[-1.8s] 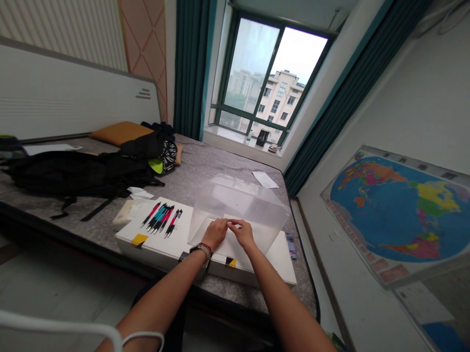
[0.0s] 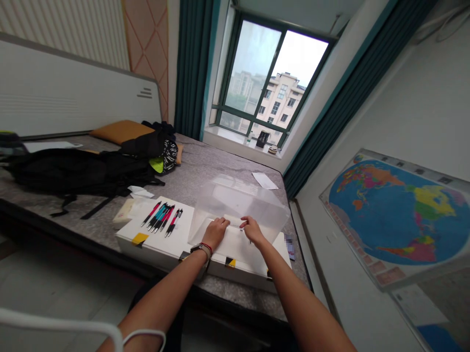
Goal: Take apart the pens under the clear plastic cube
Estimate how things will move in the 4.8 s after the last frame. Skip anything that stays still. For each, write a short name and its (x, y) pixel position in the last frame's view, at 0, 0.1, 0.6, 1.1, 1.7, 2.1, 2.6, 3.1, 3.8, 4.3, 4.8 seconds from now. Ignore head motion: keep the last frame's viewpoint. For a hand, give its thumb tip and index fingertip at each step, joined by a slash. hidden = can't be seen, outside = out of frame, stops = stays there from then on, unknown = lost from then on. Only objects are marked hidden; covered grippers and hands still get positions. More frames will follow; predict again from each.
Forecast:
clear pen with black grip and black end: (234, 226) (233, 226) (229, 229) (231, 229) (231, 227) (232, 230) (233, 232) (233, 232) (236, 236) (240, 233) (240, 230)
left hand: (225, 227)/(230, 226) (224, 226)/(229, 225) (222, 224)/(227, 221) (223, 225)/(228, 223) (225, 224)/(228, 223) (222, 229)/(224, 230) (225, 229)/(227, 230) (223, 229)/(225, 230) (234, 236)/(234, 237) (235, 224)/(241, 214) (234, 227)/(236, 220)
right hand: (246, 226)/(241, 219) (246, 230)/(240, 220) (240, 236)/(235, 230) (242, 239)/(237, 241) (241, 239)/(238, 239) (242, 236)/(240, 235) (241, 237)/(238, 236) (242, 237)/(238, 236) (239, 238)/(238, 238) (240, 238)/(239, 234) (242, 237)/(241, 234)

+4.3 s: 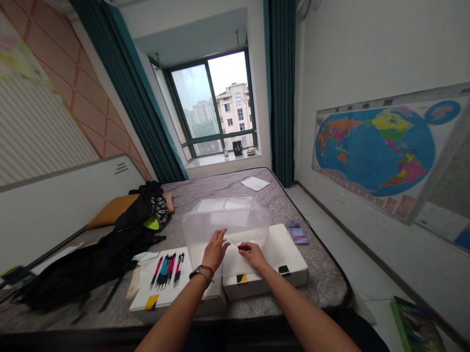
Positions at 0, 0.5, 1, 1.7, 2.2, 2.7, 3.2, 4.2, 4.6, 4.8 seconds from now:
clear pen with black grip and black end: (236, 246) (236, 244) (235, 249) (236, 251) (247, 254) (245, 251) (227, 253) (229, 246) (232, 248) (233, 246)
left hand: (227, 242)/(228, 230) (228, 244)/(229, 237) (232, 253)/(230, 237) (231, 252)/(230, 238) (240, 249)/(241, 244) (242, 245)/(242, 245) (223, 243)/(226, 244) (226, 250)/(230, 248) stops
right hand: (239, 251)/(238, 248) (239, 250)/(239, 247) (239, 251)/(238, 248) (238, 251)/(236, 250) (247, 258)/(247, 255) (245, 256)/(246, 256) (233, 248)/(235, 248) (233, 246)/(230, 248) (241, 244)/(237, 248) (242, 243)/(238, 246)

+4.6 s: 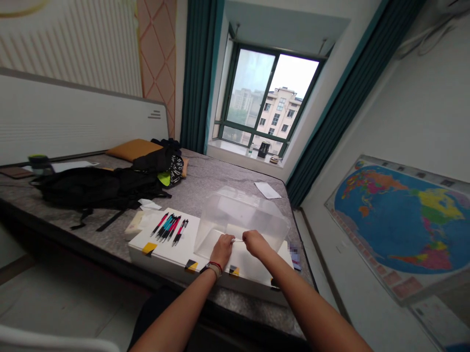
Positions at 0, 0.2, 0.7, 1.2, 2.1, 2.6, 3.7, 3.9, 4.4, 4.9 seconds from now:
right hand: (249, 241)/(243, 243) (250, 241)/(245, 241) (239, 243)/(237, 243) (239, 241)/(240, 244) (242, 244)/(242, 247) (243, 243)/(241, 245) (245, 242)/(241, 253) (243, 243)/(242, 247) (243, 244)/(241, 249) (244, 243)/(242, 253)

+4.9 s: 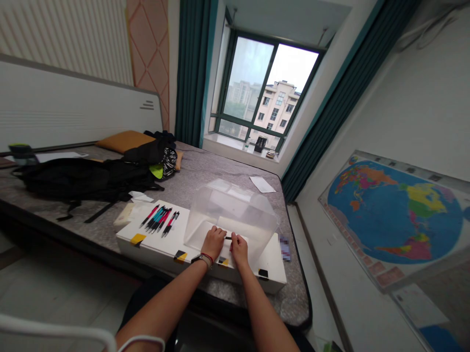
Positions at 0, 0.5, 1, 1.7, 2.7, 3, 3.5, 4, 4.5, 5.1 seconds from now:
clear pen with black grip and black end: (227, 238) (229, 232) (226, 229) (226, 229) (225, 230) stops
left hand: (224, 237)/(227, 236) (219, 228)/(221, 224) (217, 221)/(216, 222) stops
right hand: (234, 234)/(232, 244) (245, 232)/(240, 235) (241, 233)/(240, 234) (239, 233)/(239, 234) (239, 233)/(234, 237) (236, 233)/(231, 241) (234, 234)/(233, 239) (235, 234)/(236, 238) (235, 234)/(235, 238) (236, 234)/(232, 241)

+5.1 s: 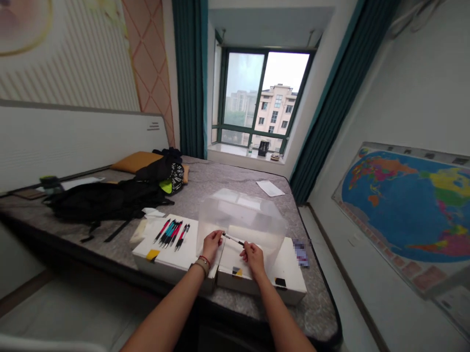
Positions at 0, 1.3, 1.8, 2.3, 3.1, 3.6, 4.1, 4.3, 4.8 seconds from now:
clear pen with black grip and black end: (233, 239) (234, 242) (226, 261) (148, 241) (165, 227) (168, 229) (165, 230) (165, 230) hidden
left hand: (224, 233)/(225, 234) (227, 234)/(226, 235) (211, 275)/(211, 272) (134, 248)/(133, 242) (168, 222)/(168, 221) (171, 216)/(170, 216) unknown

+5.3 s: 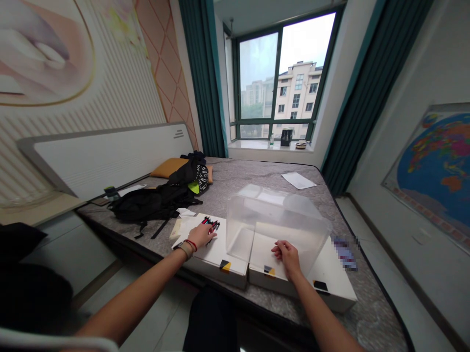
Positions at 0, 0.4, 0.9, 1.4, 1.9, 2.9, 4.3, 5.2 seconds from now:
white pen with black grip: (214, 231) (219, 232) (217, 259) (259, 248) (257, 243) (261, 243) stops
left hand: (215, 234)/(211, 234) (218, 233)/(215, 234) (215, 262)/(211, 264) (258, 252)/(255, 253) (256, 246)/(253, 248) (256, 243)/(255, 243) stops

